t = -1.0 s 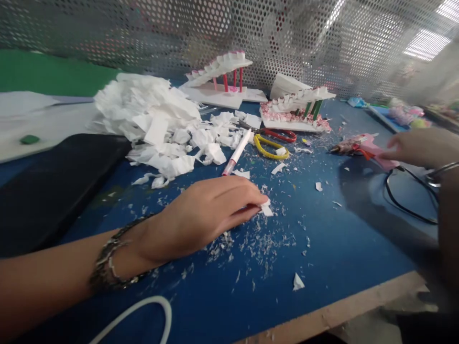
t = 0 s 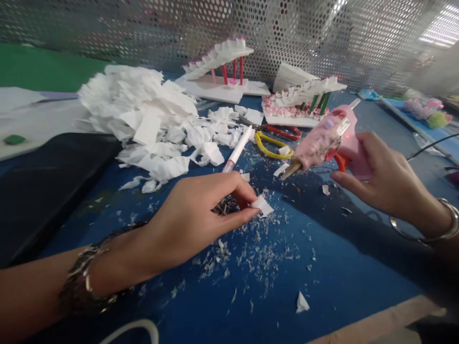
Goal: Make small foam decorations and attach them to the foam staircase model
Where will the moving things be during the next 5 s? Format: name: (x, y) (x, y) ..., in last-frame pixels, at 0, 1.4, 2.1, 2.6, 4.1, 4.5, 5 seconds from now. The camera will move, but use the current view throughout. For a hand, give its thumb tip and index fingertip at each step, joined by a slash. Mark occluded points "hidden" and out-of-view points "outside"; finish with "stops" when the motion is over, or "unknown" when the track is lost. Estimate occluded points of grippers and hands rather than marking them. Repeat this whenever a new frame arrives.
small white foam piece: (263, 205) (261, 202) (263, 208) (274, 223) (278, 227) stops
pink hot glue gun: (330, 137) (322, 148) (343, 138) (350, 146) stops
left hand: (255, 207)/(252, 205) (253, 203)/(246, 201) (251, 206)/(250, 206) (265, 220)/(258, 220) (266, 227)/(271, 230) (265, 225)/(272, 229) (264, 223)/(269, 228)
right hand: (327, 174)/(345, 152) (330, 177)/(337, 156) (345, 148)/(362, 144) (302, 254)/(301, 251) (289, 228)/(292, 236) (291, 226)/(293, 237) (297, 220)/(301, 234)

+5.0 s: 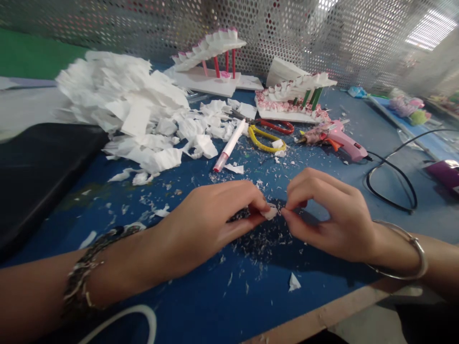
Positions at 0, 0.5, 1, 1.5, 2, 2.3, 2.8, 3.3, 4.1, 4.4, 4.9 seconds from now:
small white foam piece: (270, 213) (271, 217) (270, 217) (270, 213) (271, 213) (272, 214) (272, 222) (270, 209) (274, 212) (272, 215) (269, 218)
left hand: (258, 212)/(263, 216) (258, 214)/(262, 220) (264, 212)/(259, 223) (262, 212)/(261, 217) (263, 215)/(269, 217) (265, 219)/(272, 213) (267, 224)/(275, 222) (264, 212)/(265, 208) (267, 214)/(267, 212) (262, 213)/(268, 212) (264, 217)/(269, 219)
right hand: (289, 207)/(293, 219) (272, 222)/(278, 211) (269, 220)/(271, 212) (269, 225)/(272, 205) (271, 218)/(273, 211) (272, 221)/(274, 215) (275, 226)/(270, 227) (276, 225)/(273, 206) (275, 215)/(268, 212) (276, 218)/(267, 213) (273, 219)/(266, 212)

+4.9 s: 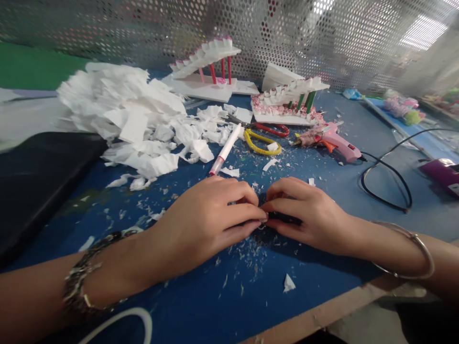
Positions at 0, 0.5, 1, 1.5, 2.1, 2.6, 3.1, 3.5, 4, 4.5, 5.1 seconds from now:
white marker with pink cap: (226, 150) (226, 150) (226, 150) (226, 150) (226, 150) (226, 150) (217, 161) (249, 137) (333, 162) (341, 180) (331, 173)
left hand: (259, 218)/(264, 221) (256, 220)/(262, 219) (253, 215)/(263, 215) (254, 216)/(266, 214) (257, 219)/(269, 213) (247, 193)/(247, 193) (241, 236)/(251, 206) (247, 245)/(262, 216) (251, 242)/(264, 220) (251, 247)/(263, 225) (243, 252)/(262, 224)
right hand: (268, 221)/(261, 214) (268, 222)/(260, 210) (264, 222)/(260, 215) (263, 220)/(262, 216) (273, 212)/(266, 203) (277, 160)/(300, 177) (218, 149)/(215, 154) (237, 123)/(234, 133) (302, 157)/(286, 167) (273, 201)/(282, 197) (268, 198)/(291, 196)

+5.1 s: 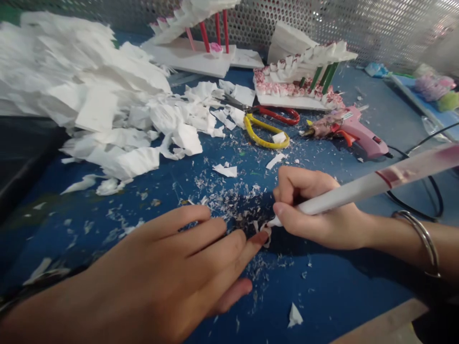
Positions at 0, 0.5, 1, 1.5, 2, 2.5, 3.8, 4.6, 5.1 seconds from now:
small white foam piece: (266, 235) (266, 233) (266, 233) (266, 234) (265, 234) (266, 234) (266, 232) (266, 231) (263, 226)
white marker with pink cap: (366, 186) (362, 186) (363, 186) (362, 186) (359, 180) (364, 182) (377, 198) (380, 184) (397, 204)
left hand: (241, 273)/(265, 239) (240, 270)/(267, 240) (241, 262)/(264, 238) (242, 264)/(264, 240) (243, 260)/(265, 240) (248, 262)/(261, 244) (271, 229)/(268, 232) (268, 229)/(269, 230) (267, 235)/(270, 212)
right hand: (273, 210)/(303, 210) (276, 213)/(306, 214) (275, 216)/(303, 215) (274, 217)/(302, 216) (272, 220)/(300, 216) (272, 223)/(299, 217) (276, 217)/(303, 219) (287, 197)/(313, 205) (298, 190)/(320, 197)

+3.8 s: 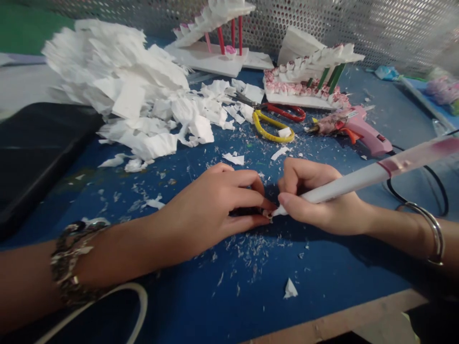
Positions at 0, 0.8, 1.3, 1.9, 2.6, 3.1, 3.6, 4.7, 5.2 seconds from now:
white marker with pink cap: (367, 176) (371, 164) (382, 177) hidden (383, 238) hidden hidden hidden hidden
left hand: (272, 211)/(270, 216) (269, 212)/(270, 215) (269, 219)/(272, 198) (266, 210)/(267, 202) (264, 207)/(266, 200) unknown
right hand: (277, 198)/(302, 201) (288, 181)/(312, 189) (299, 174)/(318, 179) (274, 218)/(288, 232) (282, 203)/(302, 217) unknown

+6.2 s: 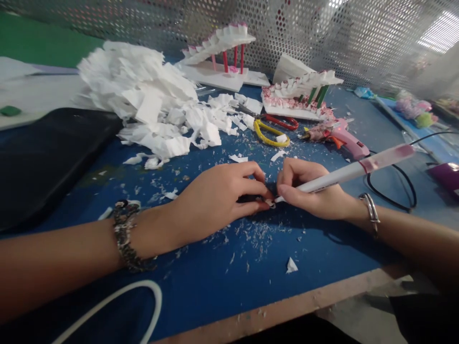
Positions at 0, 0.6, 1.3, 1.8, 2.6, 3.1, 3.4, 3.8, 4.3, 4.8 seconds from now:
white marker with pink cap: (347, 173) (351, 173) (350, 173) (348, 173) (351, 173) (347, 173) (349, 177) (352, 175) (356, 174) (358, 178)

